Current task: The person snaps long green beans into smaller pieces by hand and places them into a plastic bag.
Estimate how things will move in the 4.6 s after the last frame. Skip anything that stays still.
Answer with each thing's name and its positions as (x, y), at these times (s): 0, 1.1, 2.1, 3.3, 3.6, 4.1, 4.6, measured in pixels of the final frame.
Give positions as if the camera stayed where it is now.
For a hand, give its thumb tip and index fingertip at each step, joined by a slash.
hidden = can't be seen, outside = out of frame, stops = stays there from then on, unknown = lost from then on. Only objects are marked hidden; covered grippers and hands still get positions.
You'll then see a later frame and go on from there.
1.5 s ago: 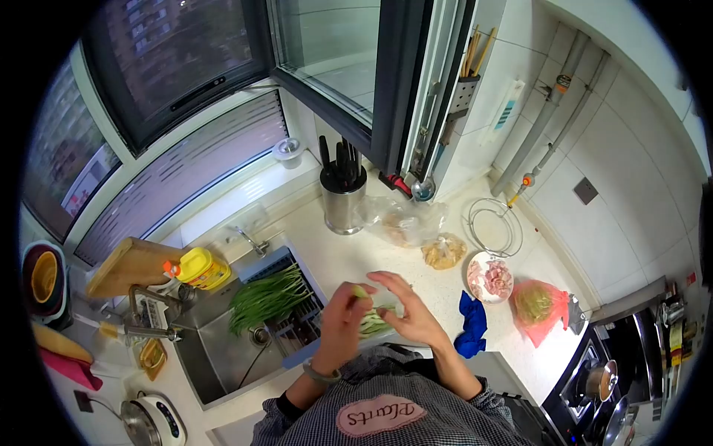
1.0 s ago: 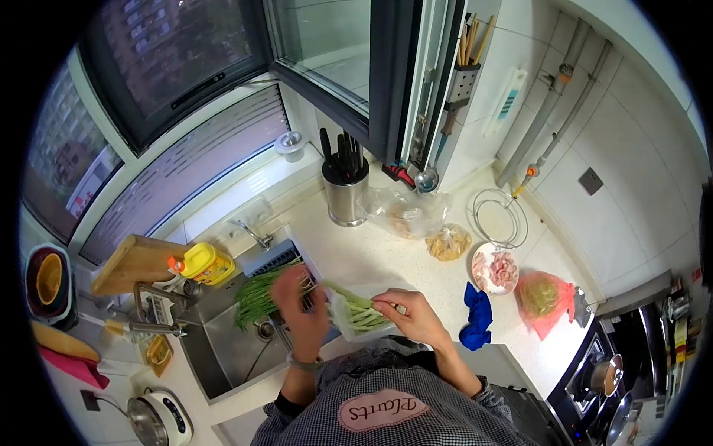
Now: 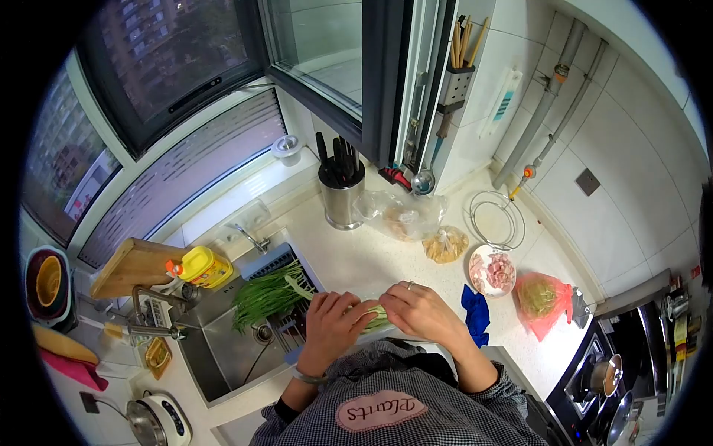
long green bean: (329, 306) (346, 303) (290, 304) (301, 309) (300, 311) (312, 309) (332, 289)
left hand: (370, 313)/(371, 303) (339, 289)/(346, 283) (245, 282)/(254, 272) (347, 303)/(353, 284) (343, 311)/(355, 289) (357, 306)/(358, 295) (339, 292)/(343, 281)
right hand: (391, 310)/(388, 302) (364, 309)/(354, 304) (399, 278)/(396, 284) (373, 302)/(363, 288) (377, 308)/(370, 295) (374, 302)/(369, 293) (407, 231)/(400, 236)

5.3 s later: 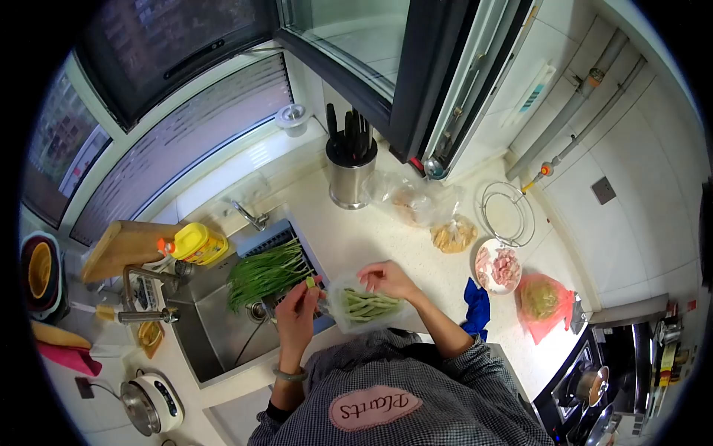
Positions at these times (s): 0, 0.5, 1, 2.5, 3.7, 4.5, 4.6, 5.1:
long green bean: (310, 284) (317, 287) (323, 288) (344, 261) (324, 255) (326, 296) (332, 298) (345, 305)
clear plastic bag with scraps: (412, 201) (411, 195) (423, 219) (402, 231) stops
left hand: (313, 289)/(316, 277) (321, 293)/(324, 282) (329, 292)/(330, 283) (363, 268)/(349, 258) (335, 257)/(337, 248) (339, 297)/(339, 290) (344, 301)/(343, 291) (362, 307)/(362, 289)
right hand: (370, 281)/(359, 277) (417, 203)/(416, 179) (409, 232)/(399, 215) (420, 194)/(417, 189) (376, 303)/(378, 302) (387, 300)/(387, 292) (379, 298)/(379, 289) (380, 305)/(377, 297)

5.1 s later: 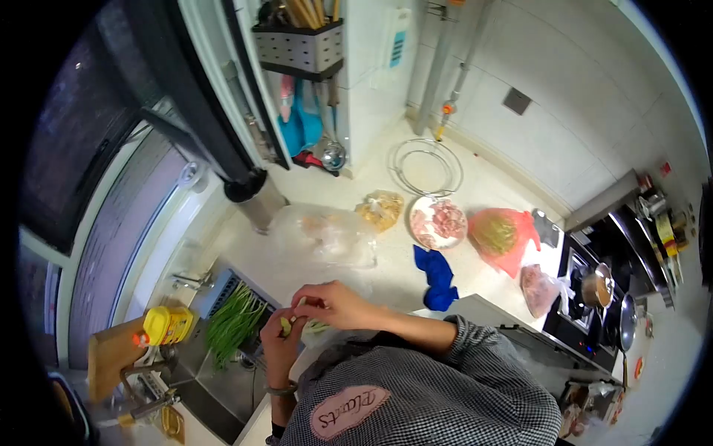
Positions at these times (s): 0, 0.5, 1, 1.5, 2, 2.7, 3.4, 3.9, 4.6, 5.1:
long green bean: (285, 327) (273, 337) (248, 365) (255, 366) (221, 359) (235, 366) (228, 342) (226, 346) (255, 375) (240, 370)
long green bean: hidden (259, 331) (243, 341) (245, 345) (234, 347) (242, 345) (247, 333) (237, 331) (225, 367) (236, 338)
left hand: (301, 322)/(294, 306) (290, 320)/(282, 302) (289, 322)/(288, 309) (281, 328)/(283, 315) (280, 331)/(280, 314) (282, 332)/(282, 319) (214, 317)/(217, 306) (187, 332)/(192, 316) (260, 349)/(249, 340) (245, 339)/(235, 330)
right hand: (305, 317)/(301, 310) (311, 301)/(298, 290) (314, 316)/(300, 302) (303, 308)/(295, 305) (303, 319)/(294, 311) (295, 318)/(303, 319) (296, 317)/(294, 322) (298, 335)/(289, 340) (266, 339)/(251, 337) (248, 327)/(242, 330)

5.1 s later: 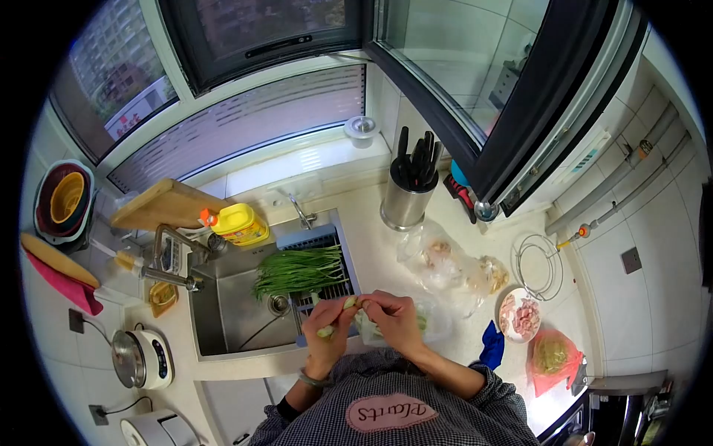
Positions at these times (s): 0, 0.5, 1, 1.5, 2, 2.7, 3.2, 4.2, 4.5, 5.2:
long green bean: (324, 331) (285, 303) (305, 312) (330, 305) hidden hidden (342, 296) (314, 303) (311, 303) (295, 299)
long green bean: (346, 303) (310, 305) (301, 303) (340, 299) hidden hidden (353, 292) (324, 301) (322, 301) (298, 292)
long green bean: hidden hidden hidden (404, 301) (380, 316) (375, 313) (388, 312) (347, 287) (340, 282) (373, 303)
left hand: (352, 310)/(352, 297) (269, 280)/(283, 273) (289, 284)/(300, 286) (360, 299)/(358, 294) (397, 326)/(410, 310) (392, 332)/(408, 312) (379, 295)/(379, 295) (300, 265)/(314, 255) (286, 264)/(301, 251) (320, 283)/(302, 261)
right hand: (367, 304)/(358, 301) (406, 302)/(398, 302) (398, 326)/(397, 323) (430, 317)/(428, 311) (424, 321)/(422, 305) (412, 316)/(413, 314) (415, 316)/(411, 318) (434, 331)/(429, 336) (431, 323)/(429, 323) (419, 316)/(420, 306)

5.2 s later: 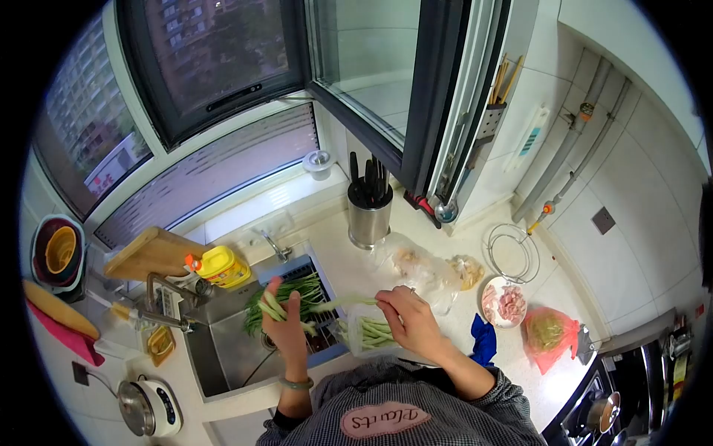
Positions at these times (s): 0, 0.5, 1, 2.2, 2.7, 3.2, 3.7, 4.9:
long green bean: (275, 313) (351, 328) (334, 319) (264, 319) (265, 310) (295, 308) (369, 323) hidden
long green bean: (277, 307) (307, 310) (342, 314) hidden hidden hidden hidden hidden
long green bean: (340, 302) (328, 311) (356, 300) (272, 314) (271, 304) (307, 307) hidden hidden
long green bean: hidden hidden hidden hidden hidden (371, 325) (384, 312) (363, 315)
left hand: (295, 296)/(276, 279) (355, 321)/(366, 298) (357, 304)/(354, 293) (234, 296)/(242, 285) (279, 291)/(276, 299) (313, 300)/(307, 299) (373, 327)/(383, 304) (368, 325)/(390, 295)
right hand: (384, 308)/(382, 298) (385, 316)/(380, 300) (371, 306)/(365, 300) (419, 276)/(415, 267) (392, 337)/(398, 334) (388, 331)/(389, 325) (406, 315)/(408, 308) (406, 313)/(407, 307)

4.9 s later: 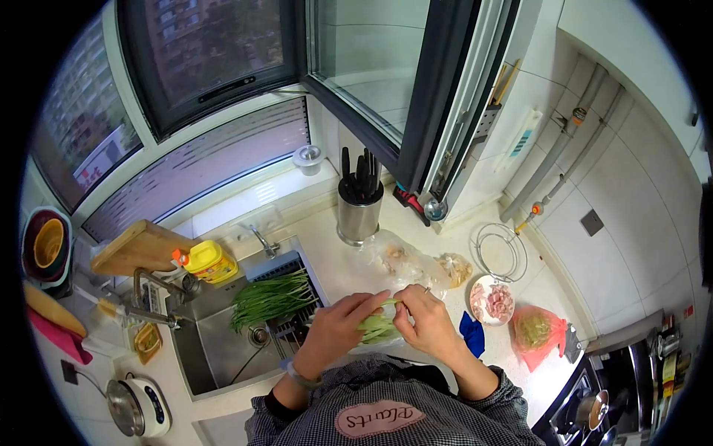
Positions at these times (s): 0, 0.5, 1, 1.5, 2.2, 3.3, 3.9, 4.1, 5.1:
long green bean: hidden hidden hidden (302, 301) (282, 304) (283, 298) (364, 326) (365, 327) (351, 319)
long green bean: (356, 311) (352, 310) (375, 307) (342, 306) (307, 293) (334, 300) (323, 306) (324, 307) (332, 307)
left hand: (361, 321)/(385, 291) (373, 323)/(385, 298) (378, 319)/(377, 296) (328, 280)/(334, 274) (268, 266)/(277, 259) (288, 275)/(277, 254) (359, 320)/(370, 298) (357, 320)/(368, 297) (366, 307)/(366, 292)
right hand: (400, 309)/(401, 303) (395, 312)/(392, 305) (386, 302)/(377, 308) (382, 312)/(372, 319) (440, 300)/(435, 315) (384, 319)/(382, 310) (381, 309)/(385, 306) (384, 305)/(382, 304) (382, 300)/(377, 301)

